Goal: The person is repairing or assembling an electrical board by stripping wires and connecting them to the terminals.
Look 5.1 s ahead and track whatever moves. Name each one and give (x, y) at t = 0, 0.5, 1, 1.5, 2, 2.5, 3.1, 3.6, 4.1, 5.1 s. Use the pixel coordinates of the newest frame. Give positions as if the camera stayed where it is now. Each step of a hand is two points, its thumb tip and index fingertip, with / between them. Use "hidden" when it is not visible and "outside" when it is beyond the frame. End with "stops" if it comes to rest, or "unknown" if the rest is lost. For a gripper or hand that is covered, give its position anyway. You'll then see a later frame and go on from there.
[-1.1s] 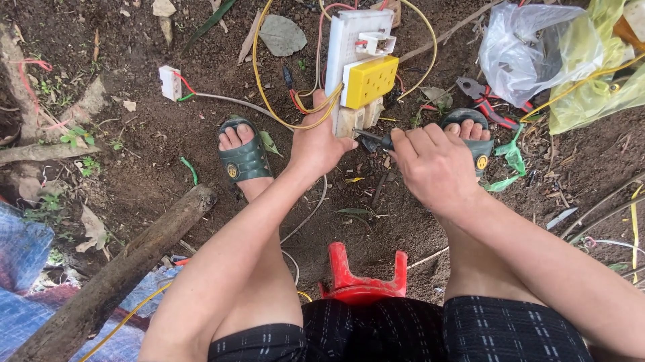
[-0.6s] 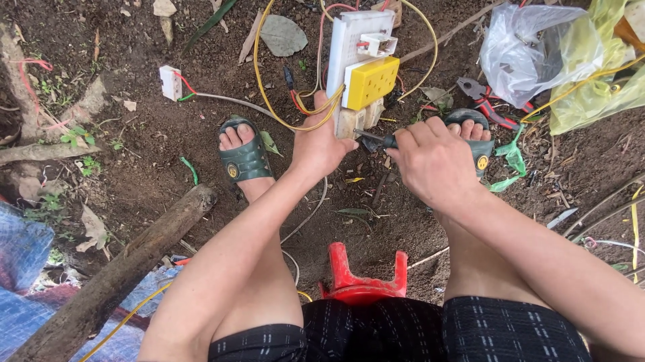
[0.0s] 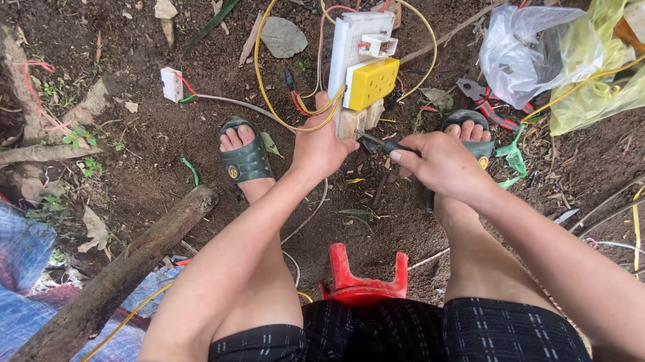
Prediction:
right hand: (397, 150)/(397, 155) (398, 148)/(394, 138) (395, 159)/(390, 124) (392, 157)/(392, 133) (396, 153)/(393, 133) (393, 157)/(396, 151) (394, 150)/(387, 151) (386, 153)/(376, 158) (393, 156)/(393, 143) (390, 158)/(389, 156)

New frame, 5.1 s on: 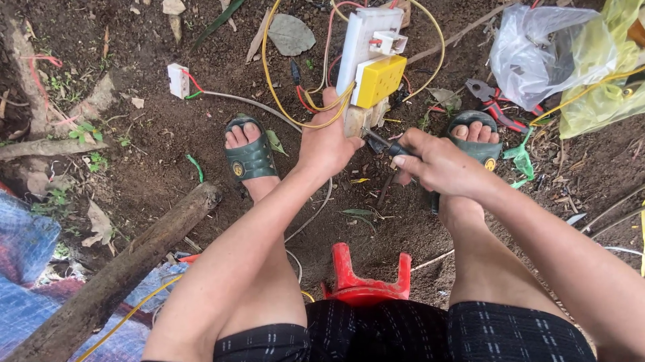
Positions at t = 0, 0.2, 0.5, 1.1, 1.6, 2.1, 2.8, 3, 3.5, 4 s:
black-handled screwdriver: (396, 150) (399, 141) (400, 142) (401, 138) (402, 141) (404, 137) (408, 146) (393, 133) (377, 131) (377, 131)
left hand: (360, 144)/(341, 101) (360, 144)/(342, 102) (361, 144)/(341, 101) (361, 144)/(342, 101) (361, 145)/(343, 102) (361, 143)/(344, 103) (360, 143)/(346, 103) (363, 142)/(349, 104) (368, 140)/(358, 111) (367, 132)/(350, 106)
right hand: (397, 159)/(396, 157) (406, 151)/(406, 137) (403, 150)/(402, 133) (404, 148)/(412, 134) (407, 152)/(410, 141) (412, 143)/(415, 134) (410, 151)/(413, 133) (387, 134)/(387, 132) (375, 139)/(375, 125) (377, 137)/(373, 123)

